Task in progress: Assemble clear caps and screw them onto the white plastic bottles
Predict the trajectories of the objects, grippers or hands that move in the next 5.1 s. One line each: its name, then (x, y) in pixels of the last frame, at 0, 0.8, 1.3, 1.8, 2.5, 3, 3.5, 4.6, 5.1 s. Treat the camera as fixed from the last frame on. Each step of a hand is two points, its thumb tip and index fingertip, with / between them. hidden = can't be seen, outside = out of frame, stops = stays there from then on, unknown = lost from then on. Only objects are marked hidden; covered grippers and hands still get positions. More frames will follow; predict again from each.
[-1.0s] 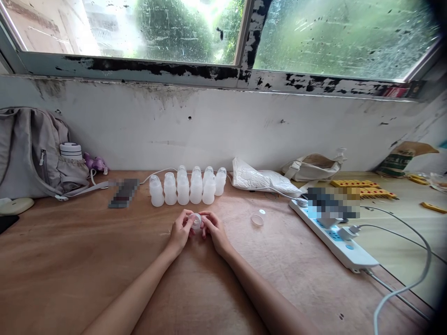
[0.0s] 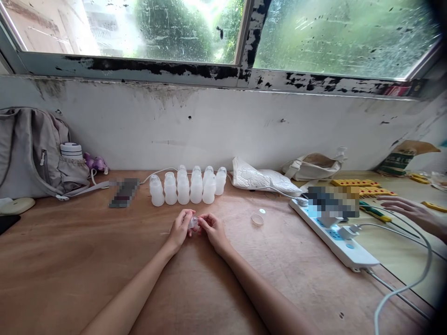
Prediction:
translucent screw ring with nipple: (194, 224) (198, 224) (203, 223) (204, 222) (204, 222) (202, 224) (204, 222) stops
white plastic bottle: hidden hidden hidden hidden (165, 167) (184, 211) (188, 223) (190, 230) (189, 233)
left hand: (192, 212)/(196, 213) (183, 174)/(185, 174) (169, 167)/(167, 166) unknown
right hand: (199, 218)/(199, 220) (205, 213)/(205, 222) (203, 217)/(206, 219) (220, 205)/(219, 208) (218, 206)/(217, 209) (204, 220)/(204, 209) (200, 225)/(200, 215) (214, 218)/(209, 210) (212, 226)/(206, 211)

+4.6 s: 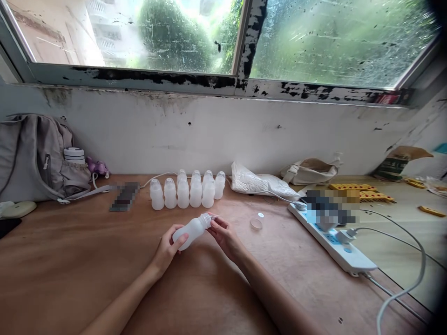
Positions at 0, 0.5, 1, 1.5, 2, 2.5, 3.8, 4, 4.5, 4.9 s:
white plastic bottle: (189, 234) (188, 236) (195, 241) (188, 235) (189, 239) (191, 241) (193, 239) (190, 237) (194, 242) (191, 240)
clear dome cap: (257, 221) (257, 221) (257, 221) (257, 221) (257, 221) (257, 221) (257, 221) (249, 219) (225, 212) (215, 220)
left hand: (187, 233)/(187, 230) (184, 231)/(186, 236) (186, 247)/(194, 239) (192, 244)/(184, 230) (191, 247)/(186, 232) (192, 249)/(188, 236) (199, 247)/(195, 239) (196, 244)/(192, 237) (197, 246)/(192, 238) (193, 239)/(191, 237)
right hand: (212, 221)/(207, 213) (211, 229)/(204, 214) (214, 217)/(202, 218) (212, 219)/(203, 216) (207, 225)/(204, 225) (208, 226)/(202, 226) (227, 211)/(228, 203) (247, 213)/(247, 203) (229, 211)/(228, 205) (218, 220)/(217, 212)

